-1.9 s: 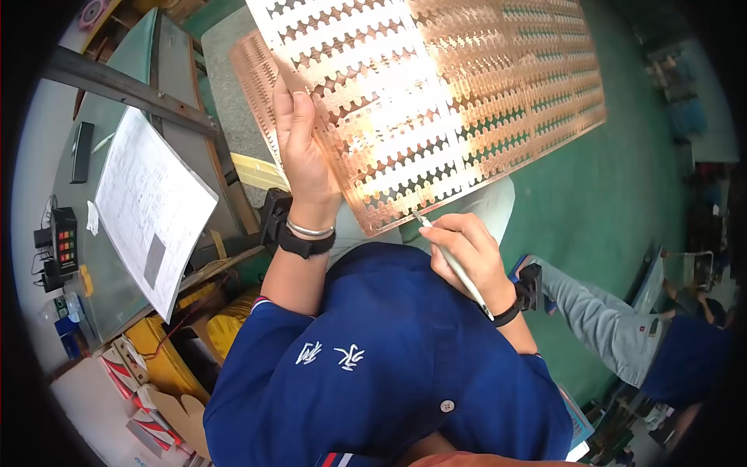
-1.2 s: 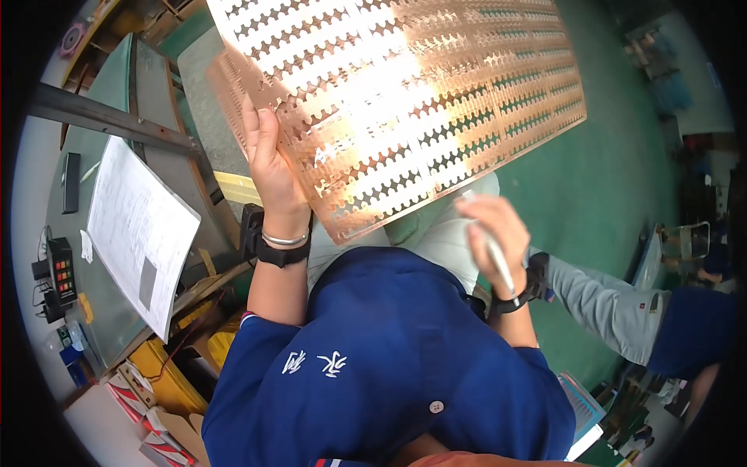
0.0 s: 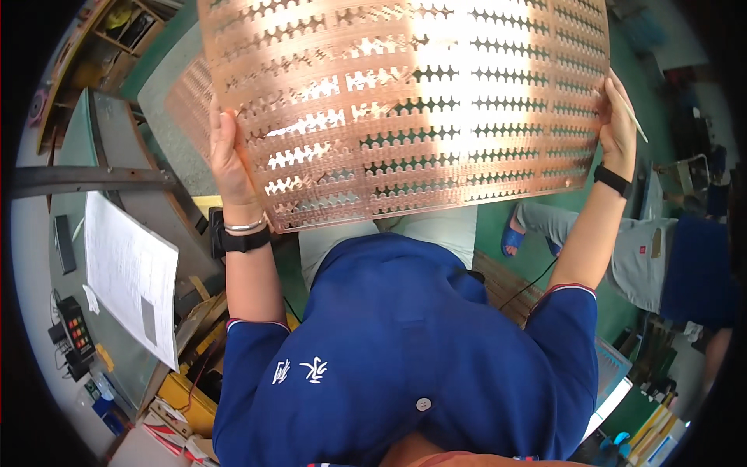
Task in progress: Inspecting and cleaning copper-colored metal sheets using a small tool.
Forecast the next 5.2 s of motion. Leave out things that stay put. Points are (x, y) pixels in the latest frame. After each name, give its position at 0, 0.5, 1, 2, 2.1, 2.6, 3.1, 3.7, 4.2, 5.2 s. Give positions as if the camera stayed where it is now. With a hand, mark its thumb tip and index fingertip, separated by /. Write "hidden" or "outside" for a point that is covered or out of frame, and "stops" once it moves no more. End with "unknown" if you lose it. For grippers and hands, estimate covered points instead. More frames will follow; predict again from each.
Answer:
perforated copper sheet: (423, 79) (422, 81) (411, 63) (425, 31) (424, 25) (440, 102) (451, 109) (460, 76) (469, 74) (466, 87)
white pen-shaped knife: (630, 114) (632, 118) (616, 118) (604, 128) (607, 131) hidden hidden hidden hidden (578, 209)
left hand: (224, 111)/(229, 80) (221, 115)/(210, 94) (211, 123)/(206, 104) (212, 121)/(210, 104) (210, 125)/(204, 109) (242, 85)/(234, 63) (254, 110)/(259, 82) (262, 109)/(270, 84) (270, 121)/(275, 95) (288, 84)/(299, 73)
right hand: (608, 79)/(601, 66) (607, 79)/(600, 62) (595, 85)/(586, 67) (592, 99)/(587, 83) (597, 100)/(594, 85) (610, 126)/(604, 102) (601, 153)/(591, 125) (604, 127)/(589, 95) (620, 113)/(604, 76) (572, 182)/(562, 168)

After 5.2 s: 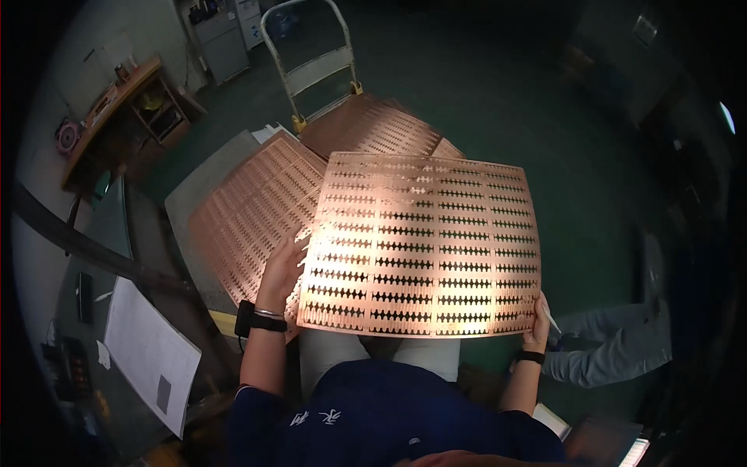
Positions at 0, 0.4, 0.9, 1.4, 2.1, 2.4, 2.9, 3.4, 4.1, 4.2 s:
perforated copper sheet: (432, 239) (443, 162) (381, 141) (363, 152) (363, 152) (363, 152) hidden hidden hidden hidden
perforated copper sheet: (263, 222) (263, 222) (263, 222) (263, 230) (265, 243) (288, 240) (332, 215) (409, 246) (425, 249) (424, 250)
white pen-shaped knife: (550, 318) (513, 247) (442, 201) (402, 257) (425, 257) (446, 258) (479, 260) (570, 276) stops
left hand: (291, 237)/(300, 227) (271, 277)/(274, 269) (262, 320)/(256, 308) (267, 336)/(251, 324) (268, 326)/(273, 320) (335, 314)/(334, 303) (334, 324)/(343, 312) (265, 244)/(273, 230) (277, 244)/(278, 236) (276, 244)/(278, 236)
right hand: (541, 296)/(532, 285) (504, 226)/(500, 218) (430, 190)/(427, 187) (395, 243)/(392, 234) (412, 249)/(419, 231) (412, 261)/(402, 256) (461, 241)/(453, 228) (558, 256)/(553, 242) (559, 250)/(552, 235) (558, 249)/(552, 235)

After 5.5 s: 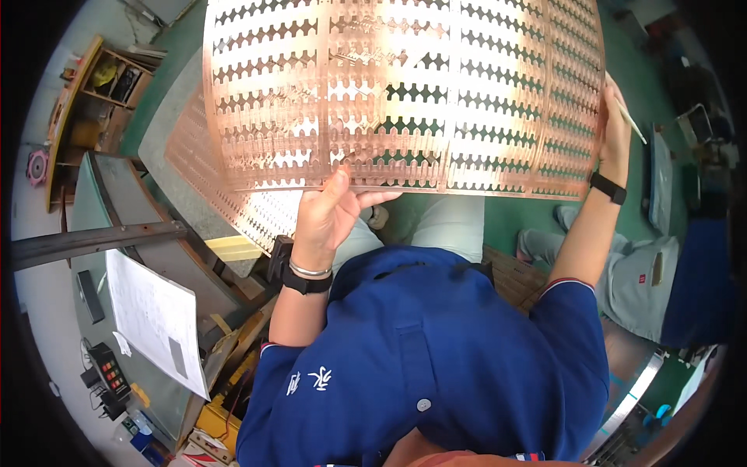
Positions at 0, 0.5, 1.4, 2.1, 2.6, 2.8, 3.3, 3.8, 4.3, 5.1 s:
perforated copper sheet: (432, 64) (428, 52) (423, 57) (423, 55) (422, 53) (420, 53) (411, 55) (405, 49) (410, 48) (411, 51)
white pen-shaped knife: (629, 118) (556, 177) (501, 205) (508, 206) (502, 207) (496, 217) (497, 225) (503, 223) (496, 226) (492, 223)
left hand: (339, 175)/(358, 155) (339, 162)/(369, 138) (351, 176)/(375, 147) (344, 168)/(368, 141) (349, 177)/(372, 146) (353, 178)/(375, 152) (348, 171)/(371, 141) (347, 177)/(371, 167) (348, 180)/(373, 170) (351, 184)/(378, 167)
right hand: (610, 91)/(599, 76) (528, 159)/(523, 144) (466, 173)/(472, 163) (473, 176)/(477, 163) (471, 171)/(476, 160) (469, 175)/(472, 163) (454, 197)/(462, 185) (461, 201)/(462, 184) (475, 212)/(454, 200) (468, 216)/(447, 205)

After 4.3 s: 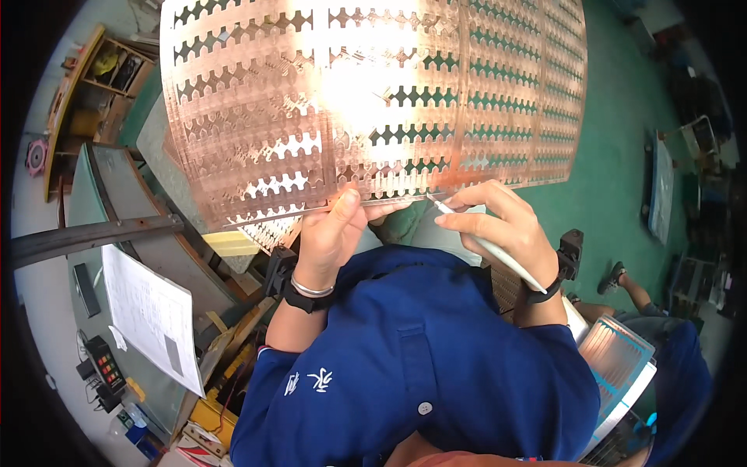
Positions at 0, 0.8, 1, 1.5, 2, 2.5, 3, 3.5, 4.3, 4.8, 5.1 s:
perforated copper sheet: (414, 64) (416, 67) (415, 69) (422, 73) (419, 71) (398, 61) (401, 32) (409, 47) (402, 60) stops
white pen-shaped knife: (488, 245) (484, 242) (487, 241) (476, 242) (470, 244) (459, 242) (492, 234) (510, 224) (603, 191) (497, 213) (481, 223)
left hand: (346, 194)/(371, 186) (349, 198)/(376, 182) (352, 196)/(379, 185) (357, 199)/(383, 180) (360, 202)/(384, 176) (373, 200)/(388, 174) (375, 198)/(394, 166) (357, 198)/(372, 158) (310, 197)/(332, 184) (313, 200)/(340, 169) (323, 202)/(345, 167)
right hand: (468, 229)/(448, 219) (461, 233)/(441, 223) (466, 234)/(446, 220) (448, 237)/(429, 226) (437, 240)/(419, 230) (433, 235)/(408, 229) (456, 227)/(437, 223) (474, 212)/(459, 201) (590, 160)/(577, 141) (462, 200)/(464, 185) (431, 201)/(442, 190)

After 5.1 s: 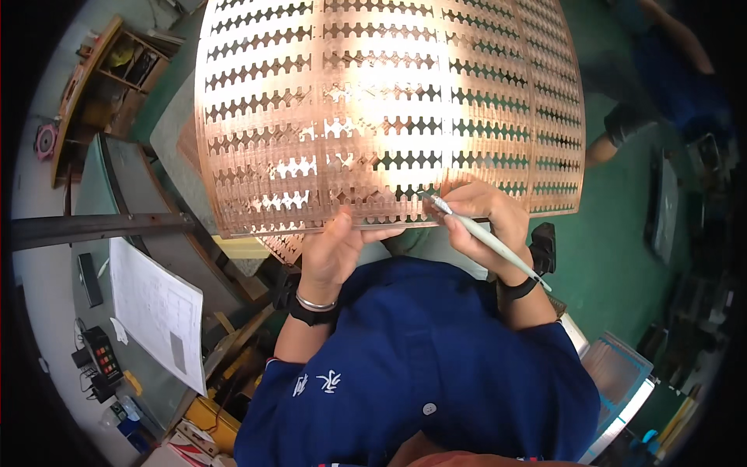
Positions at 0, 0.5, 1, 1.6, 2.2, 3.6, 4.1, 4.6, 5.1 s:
perforated copper sheet: (423, 82) (414, 85) (414, 84) (414, 84) (421, 83) (368, 83) (363, 88) stops
white pen-shaped knife: (489, 239) (486, 239) (487, 240) (488, 239) (490, 242) (524, 240) (502, 242) (509, 240) (504, 250)
left hand: (341, 212)/(363, 180) (348, 219)/(357, 176) (347, 218)/(365, 191) (353, 220)/(359, 176) (353, 224)/(360, 178) (277, 216)/(299, 195) (276, 225)/(298, 199) (275, 226)/(298, 209) (273, 227)/(295, 208)
right hand: (443, 217)/(455, 207) (441, 215)/(451, 208) (442, 216)/(452, 209) (444, 215)/(454, 210) (444, 215)/(456, 211) (487, 217)/(497, 209) (465, 214)/(478, 206) (468, 213)/(480, 208) (471, 225)/(478, 214)

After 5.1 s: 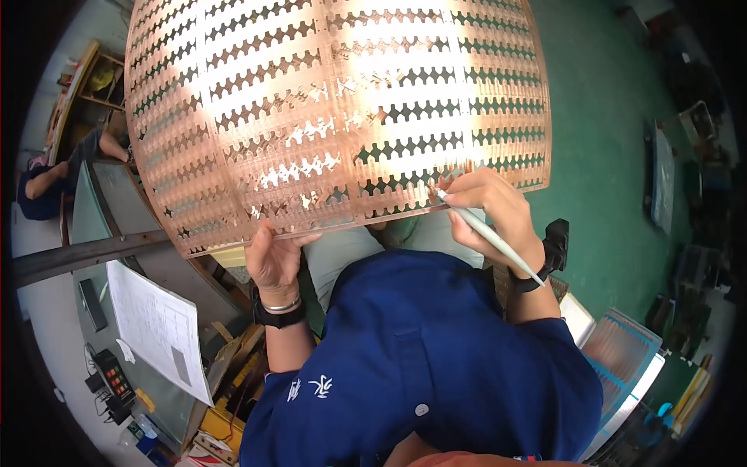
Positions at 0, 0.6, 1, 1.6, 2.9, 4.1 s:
perforated copper sheet: (330, 84) (333, 84) (332, 86) (336, 84) (304, 84) (273, 97)
white pen-shaped knife: (490, 236) (501, 231) (498, 229) (533, 213) (548, 213) (496, 227)
left hand: (255, 234)/(273, 213) (255, 233)/(274, 212) (255, 235)/(273, 214) (255, 230)/(269, 209) (236, 243)/(240, 213) (225, 260)/(224, 221)
right hand: (454, 213)/(458, 201) (457, 206)/(462, 194) (455, 201)/(464, 192) (496, 192)/(502, 184) (509, 194)/(514, 181) (471, 199)/(479, 184)

